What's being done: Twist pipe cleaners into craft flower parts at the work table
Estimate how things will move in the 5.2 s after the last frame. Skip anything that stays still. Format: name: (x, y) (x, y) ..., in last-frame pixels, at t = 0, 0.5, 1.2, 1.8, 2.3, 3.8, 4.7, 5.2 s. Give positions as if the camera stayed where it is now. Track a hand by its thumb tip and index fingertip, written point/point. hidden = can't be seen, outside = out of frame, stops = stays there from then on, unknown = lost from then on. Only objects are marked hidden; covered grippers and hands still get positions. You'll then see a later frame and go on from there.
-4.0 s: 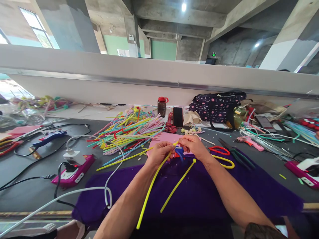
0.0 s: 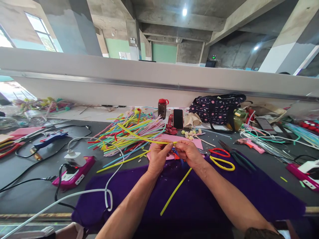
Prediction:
yellow pipe cleaner with coiled tip: (146, 139) (146, 139) (147, 132) (147, 134) (147, 134) (152, 137) (154, 134) (160, 135)
left hand: (173, 144)/(172, 145) (174, 147)/(175, 147) (174, 146)/(174, 145) (174, 147)/(175, 145) (174, 147)/(175, 145) (174, 145)/(175, 146) (178, 148)/(178, 147) (180, 151)/(180, 151)
right hand: (176, 146)/(180, 150) (177, 143)/(180, 148) (176, 145)/(177, 147) (177, 146)/(177, 148) (177, 146)/(177, 143) (176, 146)/(175, 146) (179, 145)/(178, 148) (180, 148)/(181, 150)

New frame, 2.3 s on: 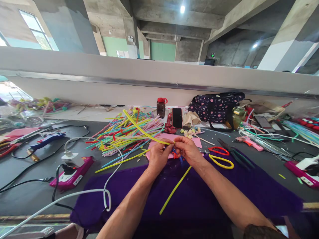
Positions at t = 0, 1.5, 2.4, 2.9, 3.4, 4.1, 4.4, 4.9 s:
yellow pipe cleaner with coiled tip: (145, 133) (150, 136) (152, 133) (158, 134) (159, 128) (173, 192) (170, 190) (175, 189)
left hand: (173, 146)/(173, 144) (173, 144)/(173, 145) (176, 147)/(176, 146) (178, 150)/(179, 150) (173, 143)/(175, 145) (177, 148)/(175, 151) stops
right hand: (176, 144)/(175, 142) (174, 145)/(174, 145) (177, 144)/(176, 147) (179, 147)/(179, 149) (183, 142)/(182, 143) (176, 147)/(175, 145) (176, 146)/(174, 148) (177, 143)/(177, 145)

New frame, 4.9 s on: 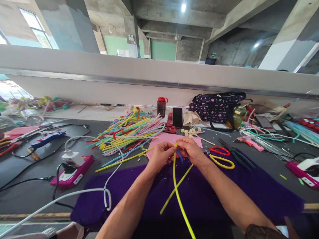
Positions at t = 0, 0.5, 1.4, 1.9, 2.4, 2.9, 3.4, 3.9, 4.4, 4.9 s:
yellow pipe cleaner with coiled tip: (176, 189) (164, 188) (174, 183) (173, 182) (156, 183) (162, 183) (162, 185) (164, 180) (198, 178) (201, 169)
right hand: (178, 142)/(178, 145) (177, 145)/(173, 143) (175, 143)/(175, 146) (176, 145)/(178, 149) (178, 140)/(176, 144) (180, 138)/(179, 145) (177, 144)/(178, 149) (178, 140)/(175, 144) (176, 143)/(176, 149) (175, 148)/(175, 152)

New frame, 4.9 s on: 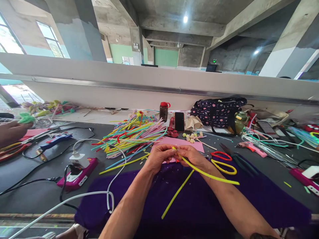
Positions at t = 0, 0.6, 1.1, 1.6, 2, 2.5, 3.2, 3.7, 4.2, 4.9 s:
yellow pipe cleaner with coiled tip: (203, 173) (202, 180) (196, 184) (183, 172) (148, 177) (156, 189) (161, 191) (153, 190) (151, 181) (169, 181)
left hand: (176, 151)/(176, 150) (175, 150)/(176, 149) (174, 148)/(175, 149) (163, 140)/(164, 142) (167, 145)/(170, 143) (177, 154)/(178, 145) (178, 152)/(177, 155) (179, 153)/(177, 158) (178, 152)/(177, 157) (184, 156)/(182, 159)
right hand: (177, 152)/(178, 156) (176, 151)/(175, 153) (175, 149)/(177, 155) (171, 159)/(174, 164) (175, 159)/(176, 165) (180, 150)/(178, 152) (180, 148)/(180, 151) (180, 151)/(181, 152) (179, 149)/(180, 152) (185, 146)/(188, 150)

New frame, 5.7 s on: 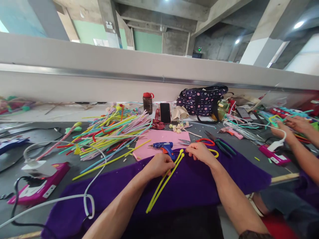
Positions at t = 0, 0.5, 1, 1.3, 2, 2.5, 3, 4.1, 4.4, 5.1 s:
yellow pipe cleaner with coiled tip: (165, 183) (166, 183) (170, 174) (164, 139) hidden hidden hidden hidden hidden hidden
yellow pipe cleaner with coiled tip: (161, 182) (156, 187) (161, 165) (170, 150) hidden hidden hidden hidden hidden hidden
long yellow pipe cleaner: (111, 161) (111, 161) (111, 161) (112, 163) (129, 162) (128, 162) (162, 154) (166, 141) (164, 135) (160, 135)
left hand: (175, 165)/(173, 171) (174, 168)/(172, 174) (143, 144)/(144, 141) (141, 147)/(143, 148) (149, 145)/(151, 145) (155, 144)/(156, 145) (169, 140)/(168, 145) (163, 140)/(163, 142) (161, 138)/(160, 140) (161, 140)/(162, 144)
right hand: (188, 150)/(188, 154) (186, 162)/(179, 159) (188, 157)/(185, 158) (186, 149)/(183, 150) (155, 139)/(153, 136) (166, 137)/(163, 135) (171, 136)/(169, 136) (168, 141)/(168, 145) (167, 141)/(163, 137) (163, 142)/(159, 136)

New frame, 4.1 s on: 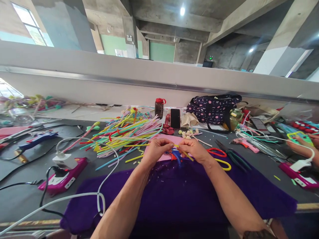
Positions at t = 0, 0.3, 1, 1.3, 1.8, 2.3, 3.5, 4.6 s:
long yellow pipe cleaner: (176, 147) (175, 140) (172, 139) (172, 141) (170, 140) (173, 142) (166, 140) (169, 151)
left hand: (175, 145)/(174, 147) (173, 143)/(172, 144) (173, 145)/(173, 149) (174, 144)/(172, 150) (170, 142)/(168, 146) (171, 142)/(170, 146) (169, 139)/(168, 141) (174, 145)/(173, 151)
right hand: (179, 147)/(179, 151) (179, 146)/(174, 142) (175, 147)/(171, 141) (173, 148)/(171, 144) (172, 148)/(170, 147) (176, 144)/(175, 144) (175, 144)/(172, 147) (174, 147)/(172, 152)

